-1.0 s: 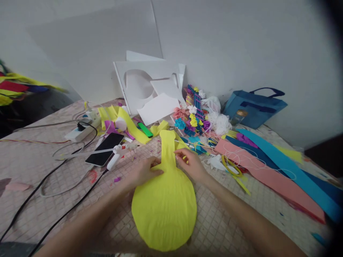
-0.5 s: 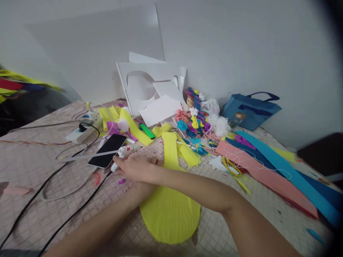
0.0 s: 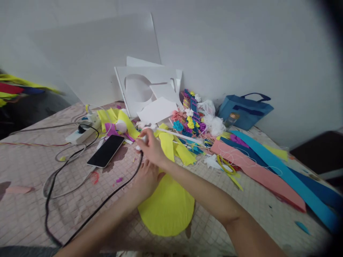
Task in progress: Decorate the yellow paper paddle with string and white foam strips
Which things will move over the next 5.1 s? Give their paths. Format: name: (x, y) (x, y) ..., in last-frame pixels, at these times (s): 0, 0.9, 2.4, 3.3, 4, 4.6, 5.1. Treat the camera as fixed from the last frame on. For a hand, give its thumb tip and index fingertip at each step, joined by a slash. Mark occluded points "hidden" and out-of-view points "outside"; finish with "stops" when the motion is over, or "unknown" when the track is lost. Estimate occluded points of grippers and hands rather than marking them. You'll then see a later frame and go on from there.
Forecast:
white hot glue gun: (145, 136) (211, 141) (211, 131) (217, 130) (207, 142) (194, 145) (202, 144)
yellow paper paddle: (167, 196) (167, 196) (167, 196) (167, 196) (166, 192) (163, 194) (156, 201)
black smartphone: (106, 151) (106, 151) (106, 151) (87, 156) (95, 150) stops
left hand: (163, 171)/(162, 162) (158, 164)/(158, 161) unknown
right hand: (137, 140)/(141, 138) (211, 144)/(214, 145) (210, 133)/(212, 131) (216, 135)/(219, 137) (204, 143)/(203, 144) (191, 150)/(190, 147) (197, 150)/(196, 149)

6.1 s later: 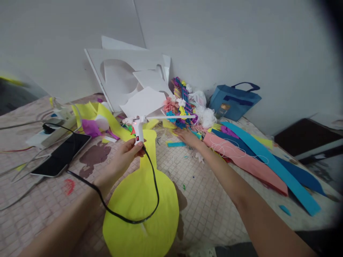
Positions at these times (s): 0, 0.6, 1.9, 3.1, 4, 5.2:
white hot glue gun: (138, 126) (144, 131) (190, 134) (190, 135) (201, 122) (224, 115)
yellow paper paddle: (142, 203) (142, 203) (148, 208) (152, 221) (153, 224) (152, 225)
yellow crepe paper scrap: (173, 127) (174, 129) (182, 138) stops
left hand: (144, 143)/(144, 146) (150, 150)/(150, 153) (154, 171)/(155, 158) (158, 190)/(159, 171) (159, 234)/(166, 189) (116, 124)/(107, 116)
right hand: (178, 137)/(172, 132) (177, 145)/(172, 142) (193, 135)/(193, 147) (187, 141)/(191, 146) (196, 124)/(203, 133) (217, 120)/(223, 128)

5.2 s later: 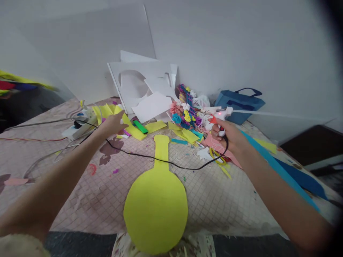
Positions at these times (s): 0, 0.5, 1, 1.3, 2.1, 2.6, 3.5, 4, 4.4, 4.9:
white hot glue gun: (220, 116) (203, 122) (172, 130) (168, 130) (165, 130) (165, 129) stops
left hand: (130, 122)/(123, 115) (147, 222)/(160, 193) (151, 251)/(170, 211) (158, 215)/(166, 196) (145, 178)/(148, 175) (146, 180)/(150, 176) (149, 185)/(155, 179) (161, 189)/(170, 180) stops
right hand: (213, 120)/(219, 127) (198, 132)/(204, 138) (172, 139)/(177, 139) (167, 138)/(174, 139) (165, 137)/(171, 139) (166, 137)/(172, 139) (164, 136)/(168, 135) (164, 138)/(167, 136) (164, 136)/(171, 136) (163, 135)/(171, 137)

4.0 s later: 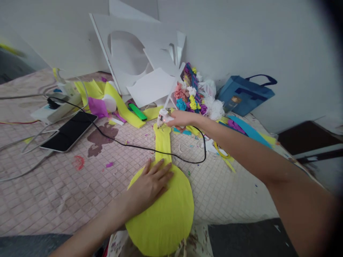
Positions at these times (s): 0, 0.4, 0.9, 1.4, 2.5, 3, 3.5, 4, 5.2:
white hot glue gun: (164, 116) (166, 116) (166, 115) (164, 115) (202, 124) (203, 128) (203, 128) (206, 127) (230, 124)
left hand: (164, 184)/(173, 175) (165, 186)/(174, 176) (165, 186)/(174, 176) (165, 186)/(174, 175) (162, 178)/(169, 168) (165, 143)/(166, 141) (168, 155)/(169, 153) (154, 117)/(153, 117) (199, 124)/(201, 116)
right hand: (168, 126)/(172, 125) (167, 124)/(176, 125) (166, 123)/(176, 126) (164, 124)/(171, 124) (203, 124)/(197, 133) (206, 128)/(199, 135) (203, 129)/(199, 136) (207, 128)/(203, 133) (236, 123)/(229, 129)

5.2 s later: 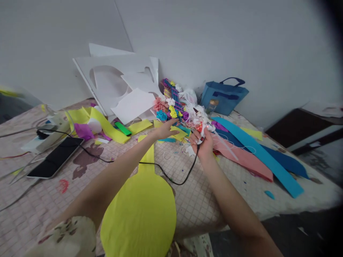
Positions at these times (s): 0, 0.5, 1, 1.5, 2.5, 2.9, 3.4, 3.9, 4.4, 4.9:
white hot glue gun: (200, 127) (201, 126) (193, 129) (184, 132) (179, 135) (177, 136) (172, 137) (170, 140) (180, 136) (181, 134)
left hand: (177, 132)/(179, 124) (173, 153)/(172, 151) (162, 136)/(160, 137) (163, 156)/(163, 158) (161, 159)/(162, 162) (161, 160)/(163, 162) (165, 144)/(164, 145) (164, 140)/(162, 142) unknown
right hand: (205, 126)/(201, 132) (204, 125)/(201, 133) (194, 128)/(188, 132) (183, 145)/(182, 136) (183, 135)/(173, 142) (176, 140)/(175, 144) (174, 140)/(174, 151) (172, 142)/(171, 153) (182, 135)/(180, 149) (184, 134)/(182, 146)

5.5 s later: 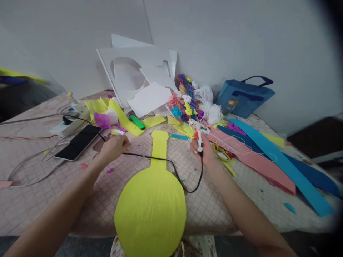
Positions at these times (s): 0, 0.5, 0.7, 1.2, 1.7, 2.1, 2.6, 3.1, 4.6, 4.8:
white hot glue gun: (199, 133) (207, 130) (211, 128) (228, 105) (200, 116) (190, 119) (181, 122) (170, 122) (165, 123) (163, 121)
yellow paper paddle: (152, 203) (152, 203) (152, 203) (151, 204) (156, 199) (157, 198) stops
left hand: (128, 144)/(127, 145) (149, 191)/(160, 173) (141, 182)/(148, 166) outside/(174, 219) (155, 236)/(185, 218) (154, 150)/(159, 145) (150, 147)/(154, 147) (162, 166)/(168, 161) stops
right hand: (201, 132)/(197, 141) (209, 129)/(204, 143) (214, 128)/(208, 140) (225, 108)/(224, 112) (196, 123)/(201, 129) (188, 125)/(193, 132) (179, 129)/(183, 132) (169, 130)/(173, 130) (164, 129)/(172, 132) (163, 129)/(171, 131)

